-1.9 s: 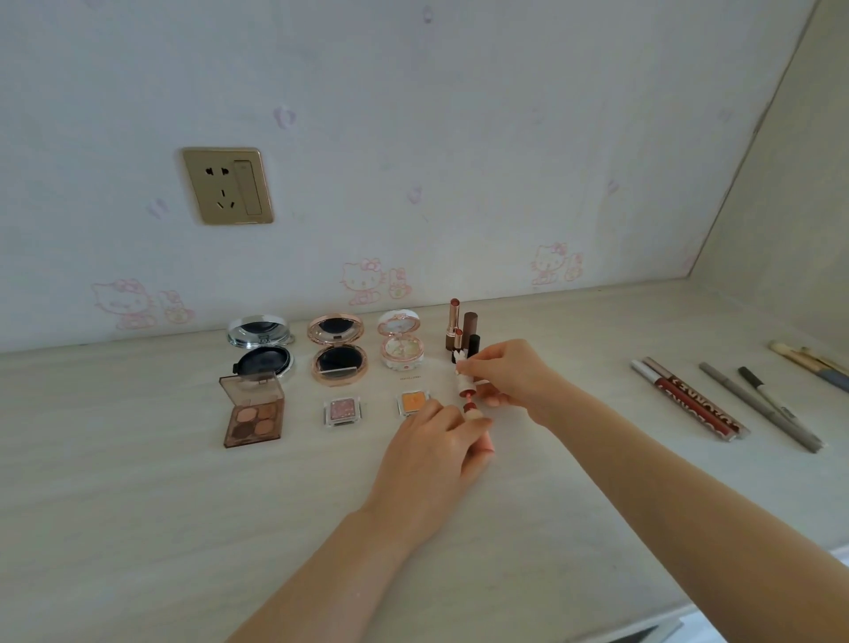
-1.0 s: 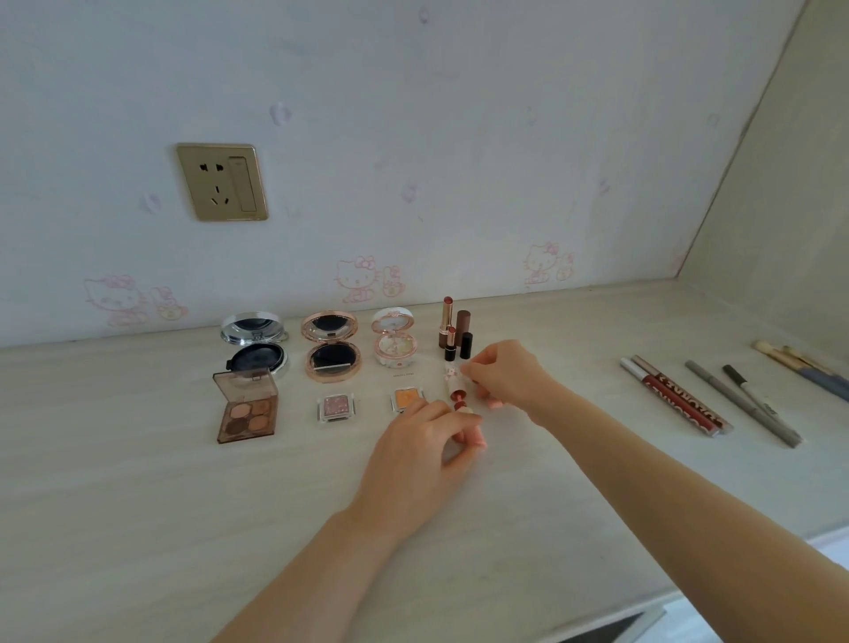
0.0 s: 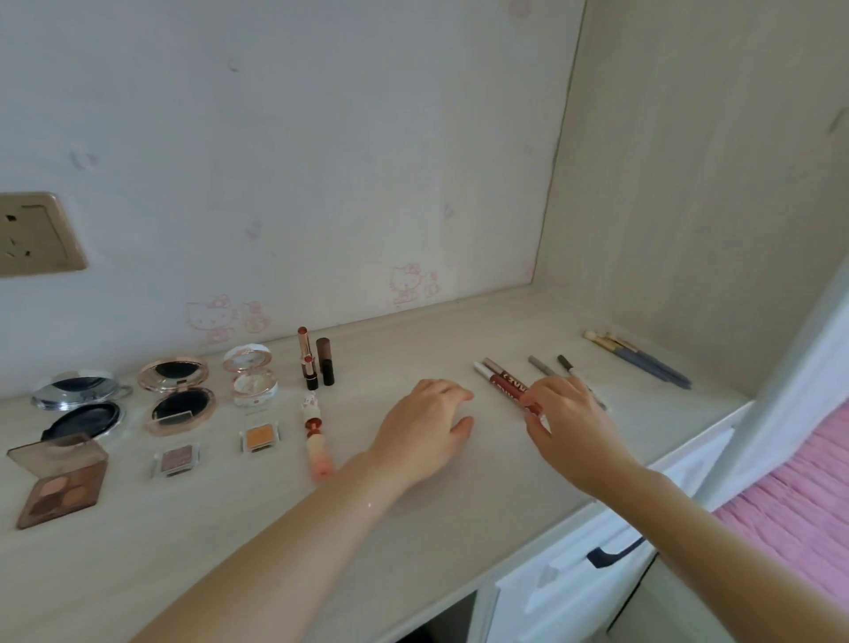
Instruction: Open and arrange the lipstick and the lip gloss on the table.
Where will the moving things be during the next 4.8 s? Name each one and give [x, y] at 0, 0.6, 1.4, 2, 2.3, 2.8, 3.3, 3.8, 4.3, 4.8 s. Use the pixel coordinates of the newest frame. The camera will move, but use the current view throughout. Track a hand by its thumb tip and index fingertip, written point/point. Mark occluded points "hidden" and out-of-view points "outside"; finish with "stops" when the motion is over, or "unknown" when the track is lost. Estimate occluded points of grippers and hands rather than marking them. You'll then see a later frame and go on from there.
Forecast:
red lip gloss with silver cap: [507, 391] [514, 390] [486, 385] [406, 373] [357, 398] [290, 438] [237, 492] [239, 519] [233, 507] [232, 507]
left hand: [470, 410]/[472, 385] [496, 375]/[479, 357] [461, 363]/[435, 337] [422, 388]/[425, 384] [367, 405]/[369, 399] [288, 455]/[296, 444] [222, 507]/[219, 495] [229, 532]/[234, 512] [210, 522]/[226, 482] [204, 523]/[225, 481]
right hand: [529, 409]/[524, 401] [526, 403]/[530, 391] [509, 408]/[508, 401] [428, 419]/[435, 414] [374, 442]/[383, 442] [286, 402]/[302, 394] [259, 481]/[259, 501] [269, 510]/[272, 495] [264, 510]/[275, 478] [267, 494]/[280, 476]

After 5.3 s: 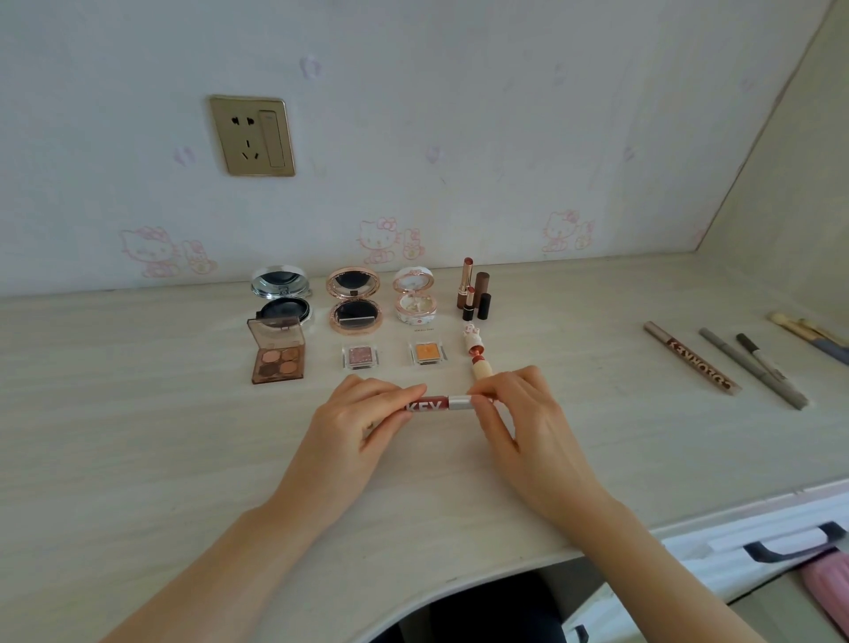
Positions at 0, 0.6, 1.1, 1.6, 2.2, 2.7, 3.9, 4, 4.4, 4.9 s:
red lip gloss with silver cap: [427, 404] [431, 399] [448, 393] [518, 375] [545, 367] [511, 367] [499, 356] stops
left hand: [409, 413]/[423, 382] [404, 409]/[419, 380] [397, 421]/[424, 385] [508, 430]/[519, 403] [563, 434]/[556, 395] [548, 426]/[530, 397] [566, 391]/[562, 380] [585, 384]/[583, 374] [639, 351]/[643, 339] [665, 342]/[648, 308]
right hand: [476, 397]/[471, 399] [482, 395]/[475, 384] [518, 372]/[506, 361] [544, 319]/[531, 310] [533, 303]/[523, 303] [487, 317]/[490, 322] [602, 366]/[585, 350] [627, 374]/[612, 356] [731, 385]/[716, 365] [723, 373]/[720, 363]

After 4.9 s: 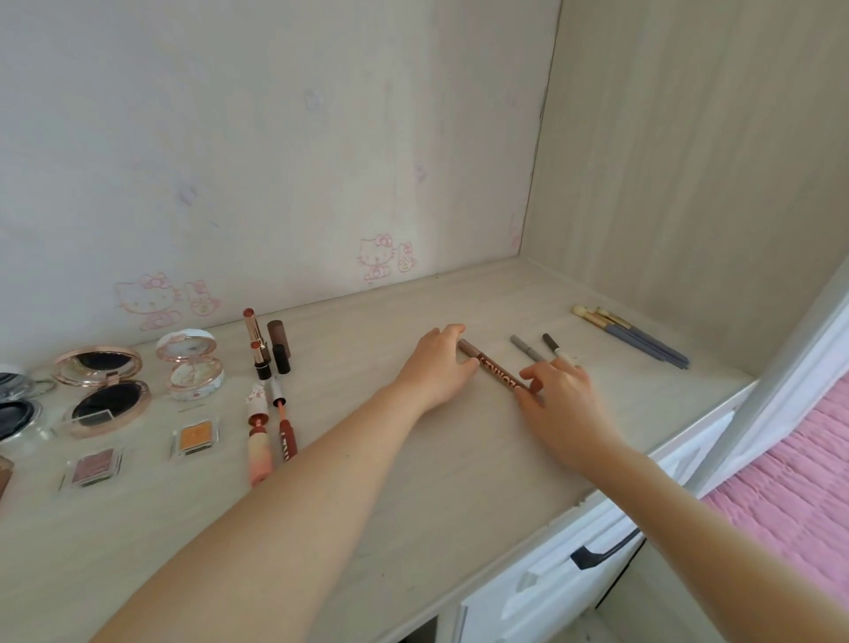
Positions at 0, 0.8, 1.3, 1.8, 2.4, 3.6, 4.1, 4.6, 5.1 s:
brown lip gloss with rose-gold cap: [496, 370] [438, 375] [277, 427] [125, 466] [111, 503] [98, 552] [100, 555] [114, 548] [109, 548]
left hand: [474, 359]/[459, 325] [388, 347]/[384, 328] [242, 385]/[231, 376] [141, 459]/[158, 450] [114, 520]/[128, 489] [91, 569]/[101, 534] [82, 576]/[99, 539] [96, 571]/[106, 536] [91, 569]/[100, 534]
right hand: [520, 383]/[521, 371] [472, 395]/[465, 383] [331, 481]/[304, 450] [164, 545]/[163, 525] [152, 497]/[167, 471] [151, 520]/[160, 507] [179, 511]/[161, 521] [194, 532]/[153, 526] [174, 508]/[175, 482]

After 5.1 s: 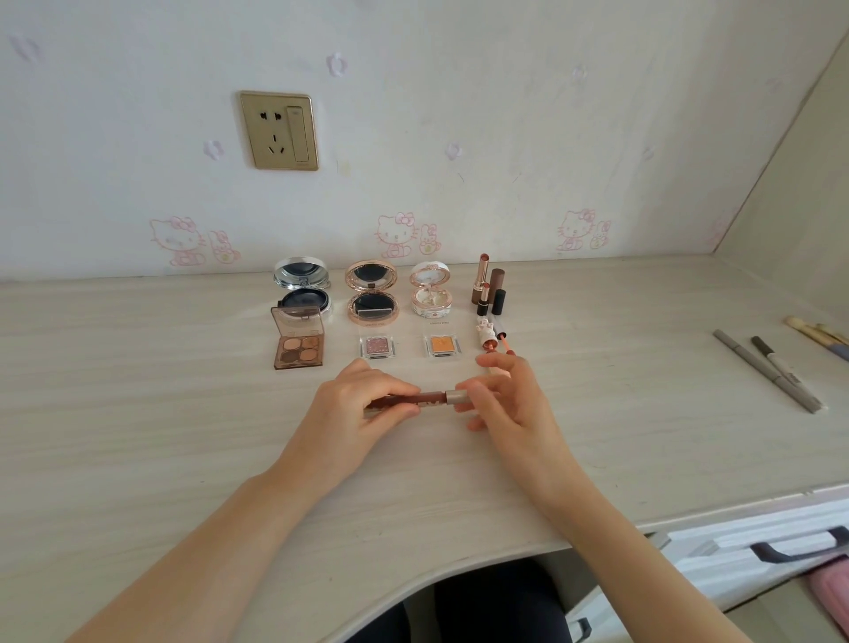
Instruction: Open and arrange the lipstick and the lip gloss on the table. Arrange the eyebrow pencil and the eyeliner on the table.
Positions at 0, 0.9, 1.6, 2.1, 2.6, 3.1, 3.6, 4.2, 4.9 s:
brown lip gloss with rose-gold cap: [427, 399] [505, 385] [594, 385] [570, 370] [536, 365] [531, 366] [539, 366] stops
left hand: [417, 409]/[424, 388] [478, 429]/[499, 391] [619, 480]/[623, 391] [597, 445]/[590, 402] [574, 419]/[565, 394] [577, 415]/[566, 387] [579, 418]/[567, 384] [633, 421]/[614, 394] [720, 365]/[717, 355]
right hand: [470, 386]/[471, 368] [557, 337]/[542, 323] [609, 300]/[586, 292] [570, 294]/[557, 289] [519, 311]/[515, 305] [511, 319]/[506, 312] [533, 317]/[526, 305] [655, 402]/[642, 374] [802, 391]/[786, 378]

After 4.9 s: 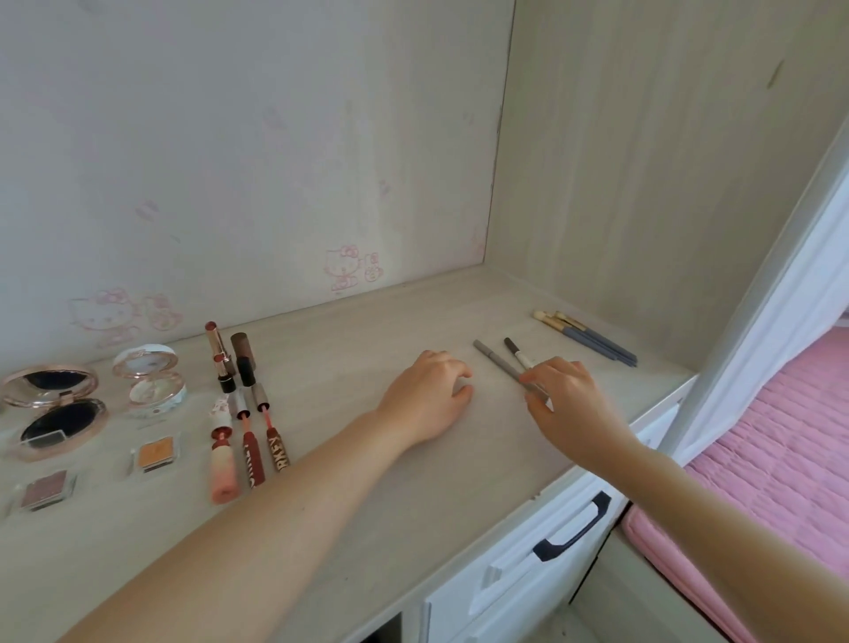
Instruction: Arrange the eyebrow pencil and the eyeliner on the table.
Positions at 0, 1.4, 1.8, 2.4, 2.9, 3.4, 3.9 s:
gray eyebrow pencil: [512, 373] [461, 392] [379, 420] [187, 471] [77, 497] [78, 503] [66, 510]
left hand: [467, 381]/[469, 369] [414, 377]/[422, 377] [323, 399]/[332, 395] [125, 448]/[132, 420] [52, 479]/[68, 456] [74, 484]/[84, 465] [64, 493]/[74, 475]
right hand: [530, 388]/[521, 377] [490, 397]/[491, 394] [413, 434]/[415, 431] [244, 503]/[247, 497] [110, 560]/[117, 554] [83, 573]/[82, 572] [108, 553]/[107, 547]

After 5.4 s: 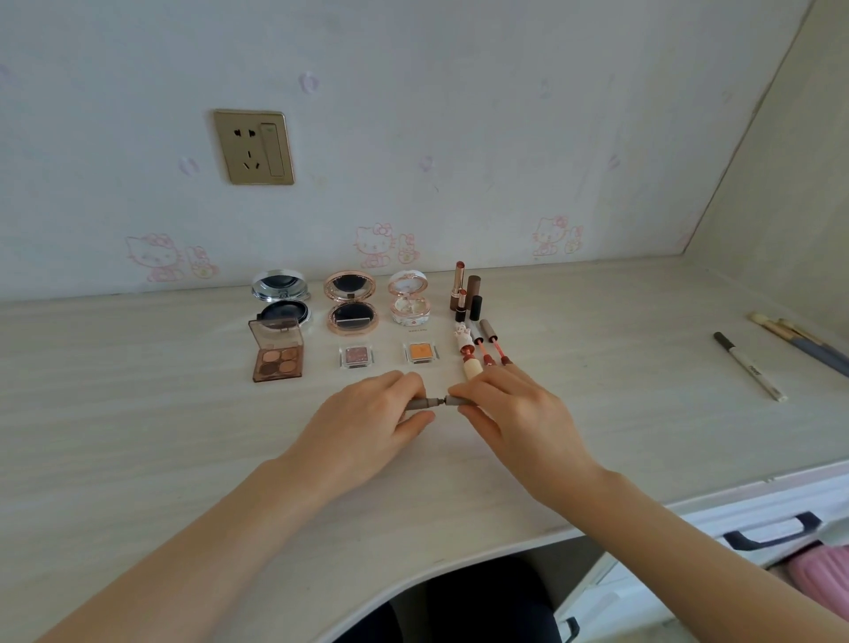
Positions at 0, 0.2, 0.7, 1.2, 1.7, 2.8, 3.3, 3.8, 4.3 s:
gray eyebrow pencil: [402, 406] [401, 400] [431, 376] [529, 380] [542, 391] [527, 375] [520, 374] [514, 354] [514, 354]
gray eyebrow pencil cap: [459, 400] [472, 393] [504, 373] [563, 363] [574, 374] [537, 370] [523, 367] [516, 366] [510, 365]
left hand: [436, 407]/[419, 402] [416, 399]/[420, 398] [440, 376]/[449, 364] [537, 343]/[536, 320] [560, 357]/[550, 348] [557, 387]/[542, 365] [548, 383]/[530, 365] [600, 361]/[598, 349] [703, 361]/[696, 341]
right hand: [463, 399]/[455, 393] [468, 397]/[465, 388] [505, 379]/[495, 363] [568, 364]/[560, 351] [576, 373]/[575, 360] [551, 368]/[539, 359] [537, 364]/[527, 354] [649, 365]/[636, 343] [773, 372]/[769, 355]

